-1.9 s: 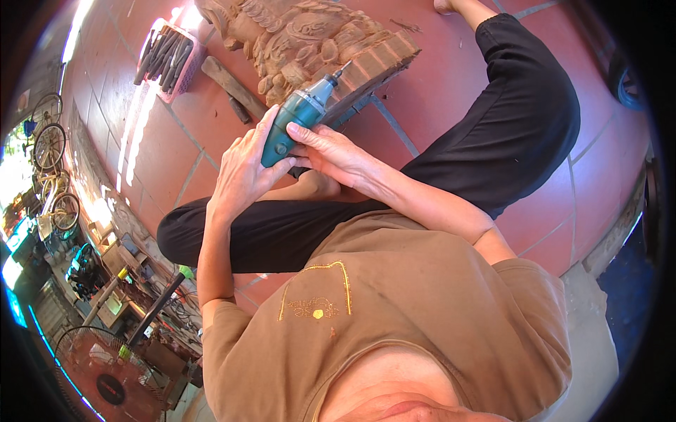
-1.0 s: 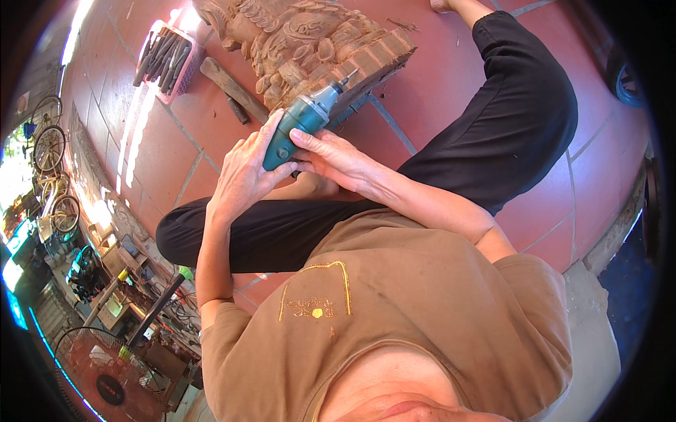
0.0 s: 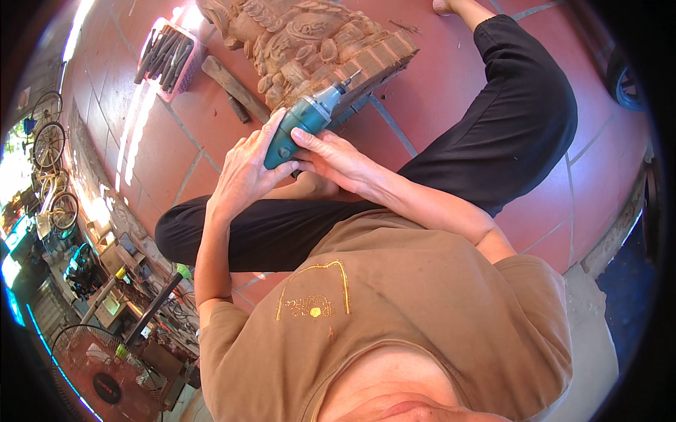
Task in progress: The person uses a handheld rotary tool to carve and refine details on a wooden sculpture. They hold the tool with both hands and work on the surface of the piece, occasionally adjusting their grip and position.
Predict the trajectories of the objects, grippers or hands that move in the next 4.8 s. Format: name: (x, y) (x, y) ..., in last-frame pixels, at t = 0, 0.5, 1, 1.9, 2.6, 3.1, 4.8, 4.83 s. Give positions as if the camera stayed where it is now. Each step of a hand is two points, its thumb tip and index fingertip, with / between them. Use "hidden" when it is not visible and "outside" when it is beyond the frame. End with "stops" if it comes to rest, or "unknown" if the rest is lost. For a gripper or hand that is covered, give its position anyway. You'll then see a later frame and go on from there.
teal corded rotary tool: (304, 119) (301, 112) (305, 120) (303, 118) (300, 114) (306, 124) (317, 117) (318, 116)
left hand: (292, 166)/(281, 110) (291, 158)/(276, 104) (293, 166)/(282, 111) (290, 165)/(278, 110) (288, 160)/(276, 107) (292, 171)/(282, 115) (303, 165)/(298, 104) (303, 165)/(299, 104)

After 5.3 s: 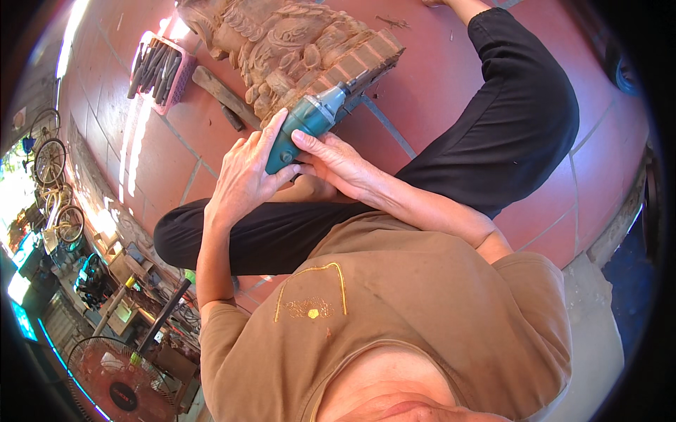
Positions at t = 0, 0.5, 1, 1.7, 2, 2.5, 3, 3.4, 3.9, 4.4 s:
teal corded rotary tool: (304, 121) (303, 119) (301, 115) (298, 112) (296, 111) (295, 109) (296, 110) (297, 112) (300, 115) (301, 118)
left hand: (293, 170)/(284, 110) (294, 166)/(281, 107) (292, 162)/(278, 104) (287, 161)/(274, 103) (289, 158)/(271, 100) (287, 156)/(272, 101) (286, 157)/(273, 99) (288, 159)/(275, 102) (290, 162)/(277, 104) (291, 164)/(280, 106)
right hand: (298, 131)/(282, 131) (296, 128)/(279, 131) (292, 123)/(277, 128) (290, 120)/(274, 126) (286, 117)/(272, 125) (285, 115)/(271, 123) (287, 116)/(274, 121) (289, 119)/(276, 123) (292, 122)/(278, 125) (294, 125)/(279, 128)

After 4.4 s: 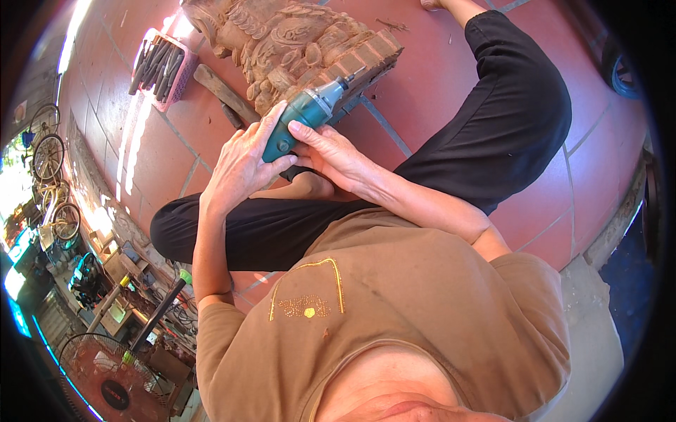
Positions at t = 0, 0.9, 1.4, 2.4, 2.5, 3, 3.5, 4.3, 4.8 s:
left hand: (290, 159)/(281, 102) (290, 159)/(280, 100) (291, 159)/(282, 101) (289, 151)/(273, 95) (289, 150)/(273, 94) (289, 153)/(275, 97) (290, 160)/(281, 102) (292, 152)/(273, 95) (282, 176)/(260, 104)
right hand: (295, 120)/(280, 124) (293, 120)/(278, 122) (295, 121)/(280, 124) (286, 112)/(274, 117) (284, 112)/(272, 117) (289, 114)/(276, 119) (292, 122)/(281, 124) (286, 114)/(278, 116) (304, 93)/(291, 91)

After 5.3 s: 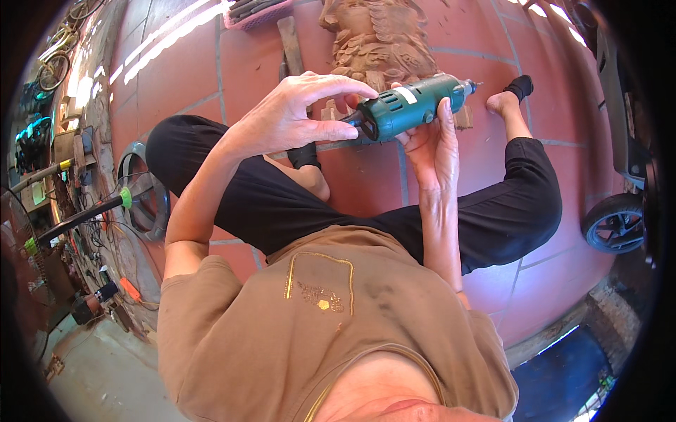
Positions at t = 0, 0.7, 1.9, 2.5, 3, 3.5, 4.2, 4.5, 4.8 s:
teal corded rotary tool: (414, 104) (393, 116) (251, 39) (50, 223) (133, 239) (198, 151) (203, 144) (204, 150) (204, 172)
left hand: (351, 140)/(372, 96) (343, 157)/(358, 115) (303, 76)/(288, 15) (89, 187)/(56, 182) (169, 228)/(142, 225) (232, 153)/(208, 145) (225, 154)/(201, 144) (221, 151)/(198, 143) (207, 130)/(191, 123)
right hand: (447, 100)/(419, 84) (424, 111)/(401, 99) (381, 119)/(371, 99) (405, 98)/(393, 86) (393, 91)/(383, 82) (430, 105)/(423, 96) (452, 105)/(445, 94) (469, 113)/(461, 99) (480, 114)/(471, 95)

